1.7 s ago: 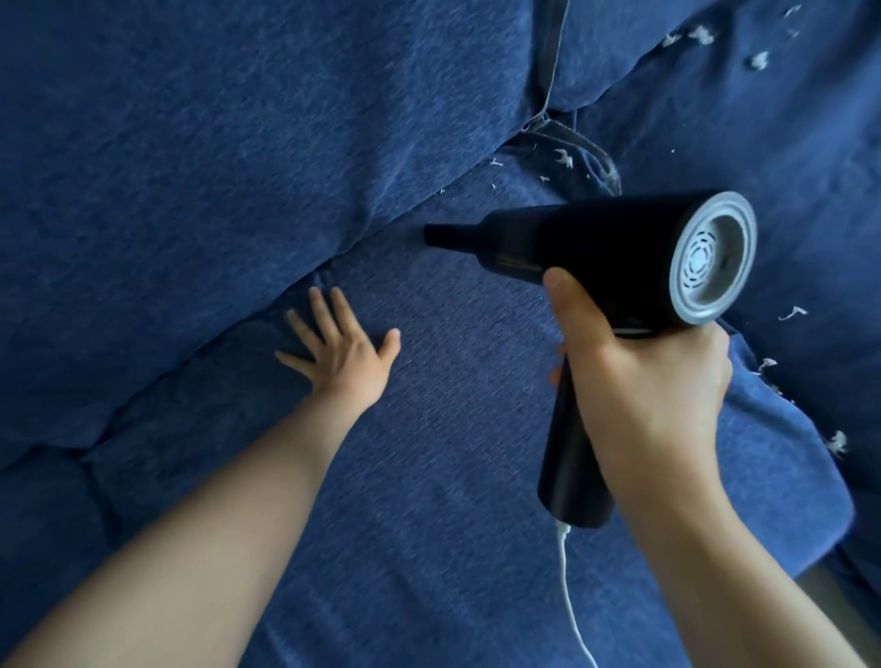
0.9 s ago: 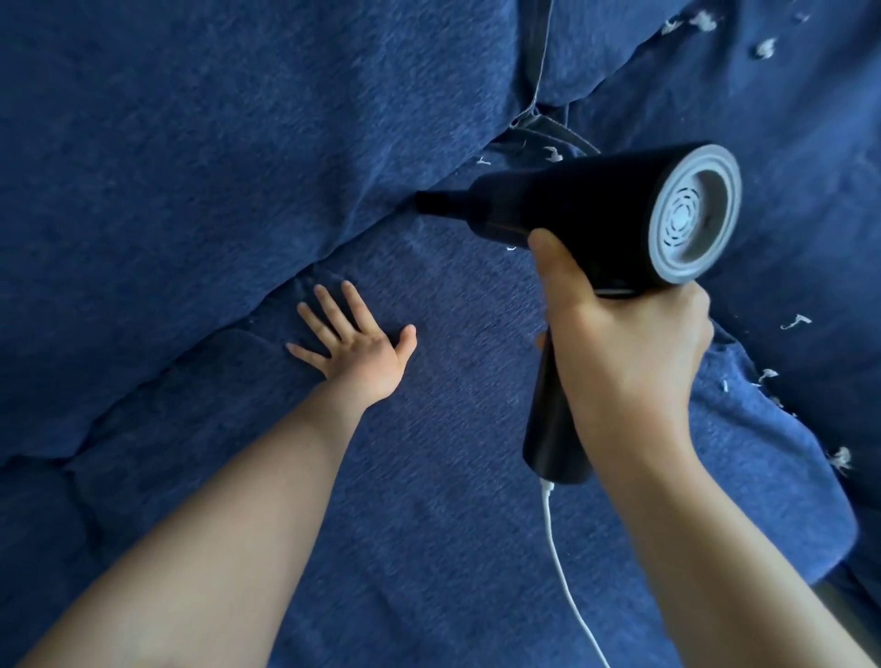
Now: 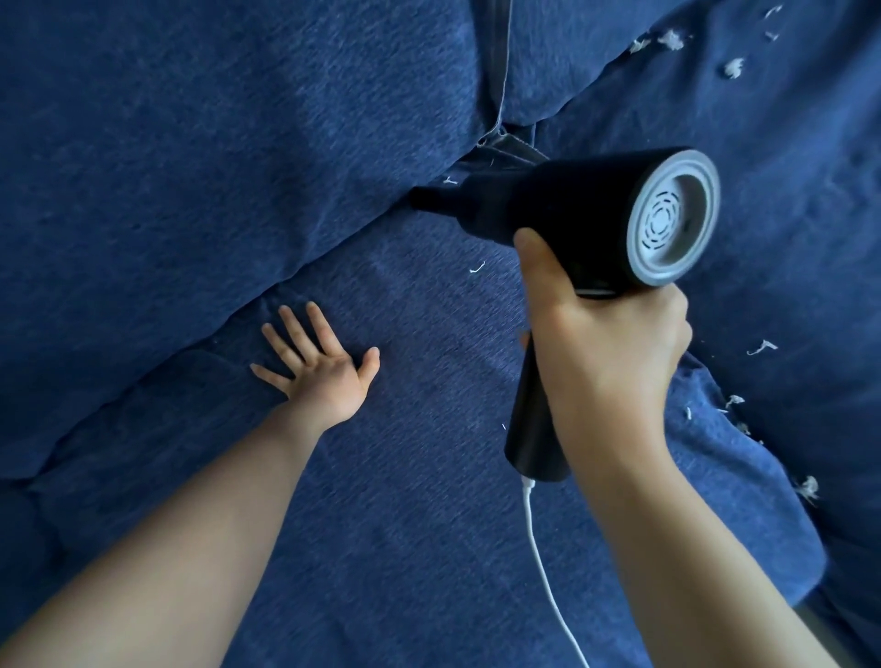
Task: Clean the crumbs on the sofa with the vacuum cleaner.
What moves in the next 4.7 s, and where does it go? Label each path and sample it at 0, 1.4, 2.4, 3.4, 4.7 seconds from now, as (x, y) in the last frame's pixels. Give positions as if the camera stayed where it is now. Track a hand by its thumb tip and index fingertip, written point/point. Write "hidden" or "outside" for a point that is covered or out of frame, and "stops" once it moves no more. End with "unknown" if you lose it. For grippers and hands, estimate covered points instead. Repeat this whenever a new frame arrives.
black handheld vacuum cleaner: (575, 234) (722, 202) (780, 234) (862, 215) (868, 193)
left hand: (378, 346)/(306, 307) (375, 348)/(307, 307) (460, 317)/(397, 262) (456, 319)/(396, 263) (526, 263)/(506, 198)
right hand: (529, 221)/(553, 267) (678, 182)/(689, 246) (728, 241)/(722, 319) (807, 226)/(820, 266) (816, 199)/(816, 237)

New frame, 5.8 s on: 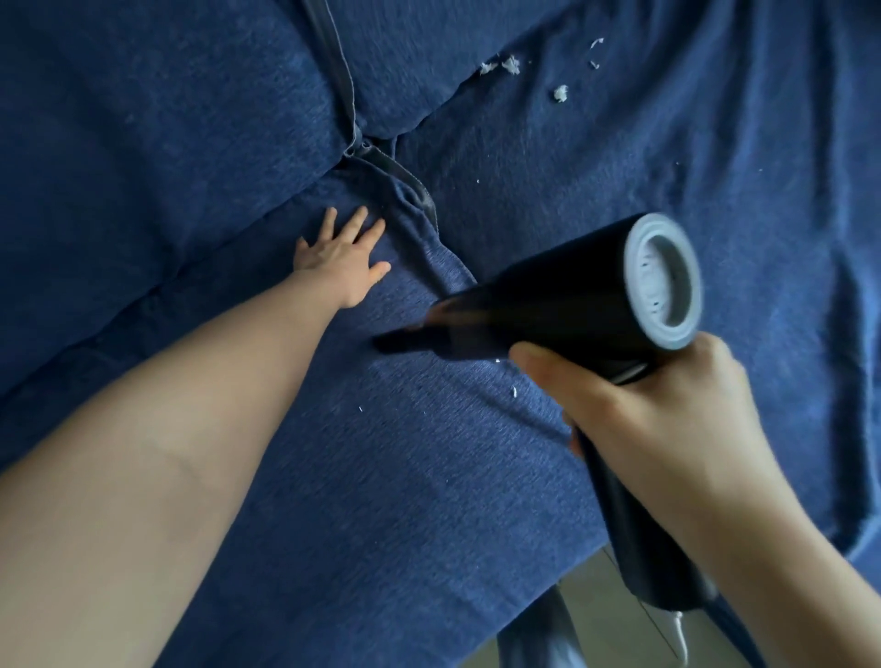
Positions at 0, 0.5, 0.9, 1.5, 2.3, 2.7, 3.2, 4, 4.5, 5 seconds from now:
black handheld vacuum cleaner: (575, 314) (593, 374) (778, 282) (803, 200) (773, 262) (796, 263) (853, 307) (852, 326) outside (880, 426)
left hand: (387, 259)/(379, 217) (383, 278)/(377, 237) (425, 267)/(407, 208) (422, 278)/(398, 233) (454, 329)/(463, 286) (455, 327)/(454, 280) (458, 326)/(460, 275) (463, 358)/(471, 306) (476, 368)/(493, 325) (479, 369)/(493, 323)
right hand: (507, 348)/(549, 376) (562, 414)/(582, 390) (736, 310)/(735, 302) (715, 215)/(758, 250) (714, 288)/(742, 321) (749, 289)/(777, 352) (791, 333)/(808, 340) (822, 355)/(811, 397) outside/(855, 400) (848, 478)/(852, 483)

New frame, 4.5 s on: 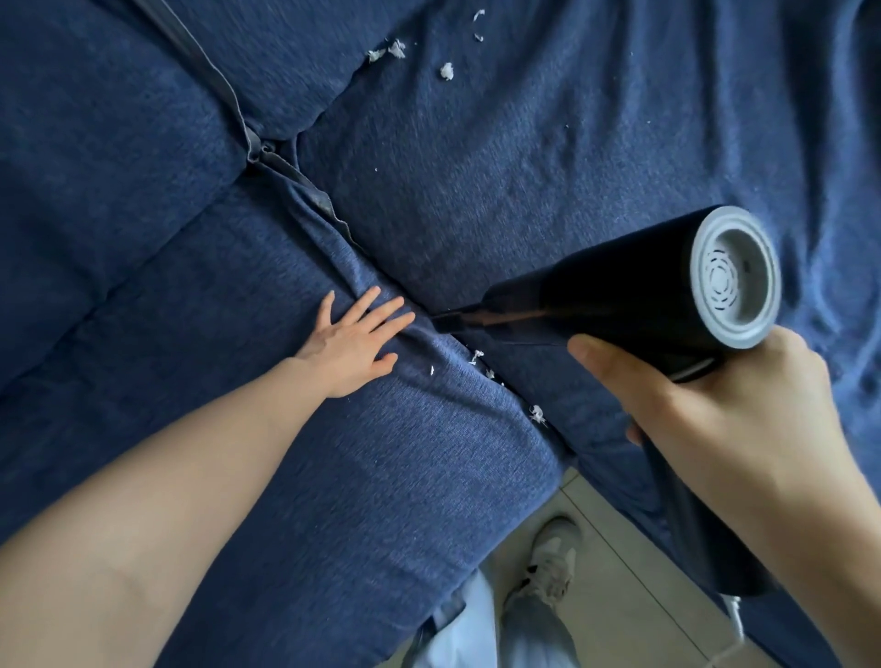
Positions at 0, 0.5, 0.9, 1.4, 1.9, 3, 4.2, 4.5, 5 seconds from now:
black handheld vacuum cleaner: (644, 303) (624, 357) (661, 321) (730, 321) (648, 370) (712, 421) (795, 528) (813, 534) (817, 507)
left hand: (394, 350)/(409, 308) (398, 351)/(409, 305) (410, 359)/(422, 315) (409, 369)/(440, 330) (412, 377)/(436, 336) (462, 423)/(473, 375) (493, 453)/(490, 393) (489, 457)/(490, 396) (486, 452)/(493, 379)
right hand: (591, 337)/(619, 336) (577, 408)/(624, 413) (606, 349)/(658, 391) (662, 356)/(724, 386) (618, 412)/(665, 415) (668, 466)/(742, 501) (769, 594)/(823, 595) (755, 579)/(850, 621) (766, 558)/(870, 594)

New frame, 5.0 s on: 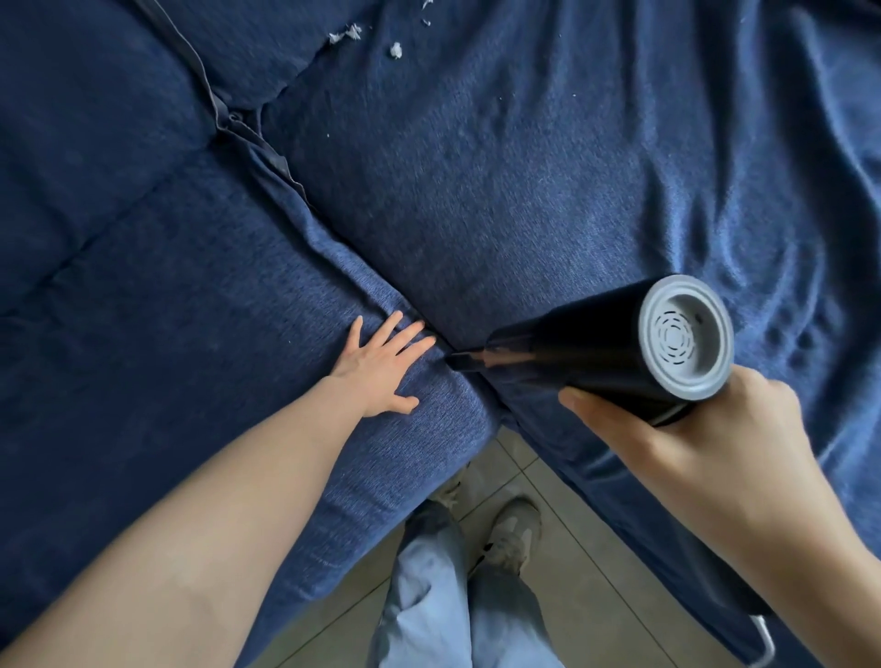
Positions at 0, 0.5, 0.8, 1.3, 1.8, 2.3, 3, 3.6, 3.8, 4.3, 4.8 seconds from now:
black handheld vacuum cleaner: (608, 351) (599, 183) (484, 41) outside outside outside outside outside outside outside outside
left hand: (419, 398)/(431, 330) (384, 303)/(376, 265) (350, 202)/(314, 157) (359, 192)/(304, 150) (363, 149)/(310, 111) (397, 116)/(342, 74) (398, 120)/(343, 74) (395, 123)/(343, 72) (378, 103)/(342, 69) (375, 120)/(342, 68) (383, 117)/(341, 73)
right hand: (566, 399)/(647, 424) (553, 210)/(591, 243) (449, 54)/(489, 104) outside/(407, 27) outside outside outside outside outside outside outside

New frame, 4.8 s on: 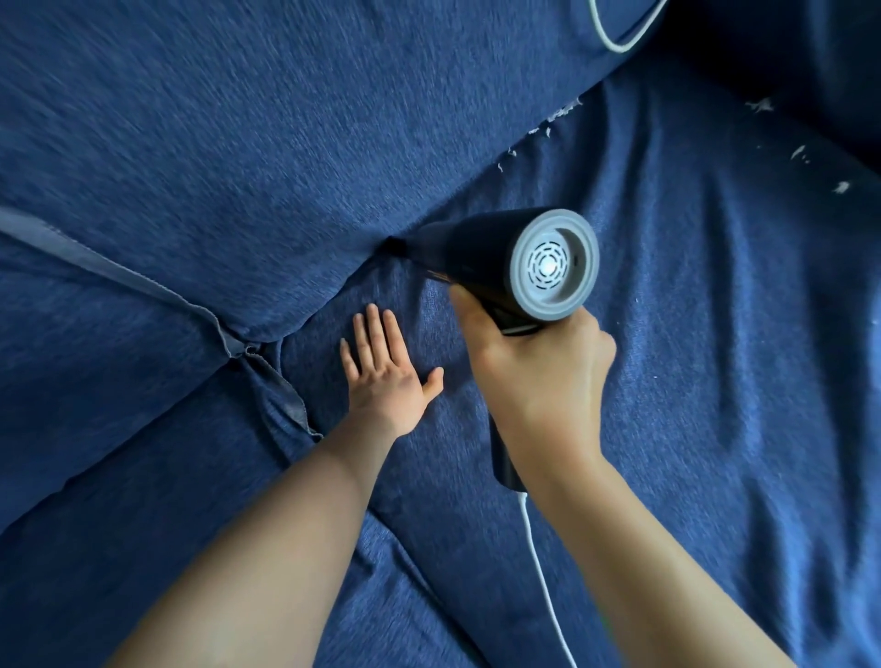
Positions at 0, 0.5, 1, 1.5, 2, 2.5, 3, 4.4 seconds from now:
black handheld vacuum cleaner: (493, 264) (704, 291) (745, 248) (712, 179) (723, 155) (760, 130) (755, 115) (880, 67)
left hand: (423, 371)/(377, 312) (437, 367)/(379, 312) (505, 282)/(469, 222) (527, 257)/(474, 218) (527, 257)/(474, 217) (523, 257)/(473, 212) (524, 254)/(473, 210) (580, 184)/(527, 157)
right hand: (459, 276)/(495, 292) (647, 301)/(662, 343) (695, 257)/(700, 302) (660, 180)/(691, 220) (680, 154)/(694, 200) (721, 122)/(730, 160) (720, 106)/(723, 148) (837, 74)/(847, 103)

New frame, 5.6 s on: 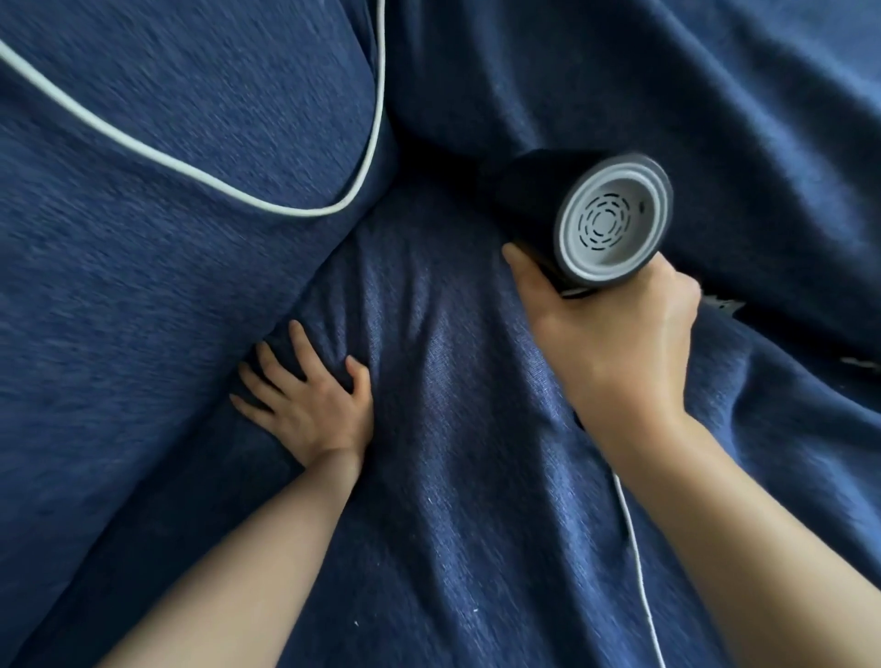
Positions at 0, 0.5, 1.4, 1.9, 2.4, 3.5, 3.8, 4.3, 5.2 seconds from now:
black handheld vacuum cleaner: (571, 220) (487, 265) (492, 415) (478, 432) (508, 499) (620, 631) outside outside outside
left hand: (346, 363)/(293, 332) (346, 360)/(295, 333) (369, 344)/(362, 302) (370, 347)/(362, 303) (366, 350)/(361, 306) (365, 355)/(362, 313) (364, 352)/(362, 312) (365, 355)/(364, 317) (599, 357)/(604, 315)
right hand: (515, 240)/(568, 245) (466, 303)/(519, 267) (520, 458)/(550, 428) (507, 484)/(542, 461) (532, 560)/(578, 555) outside outside outside outside

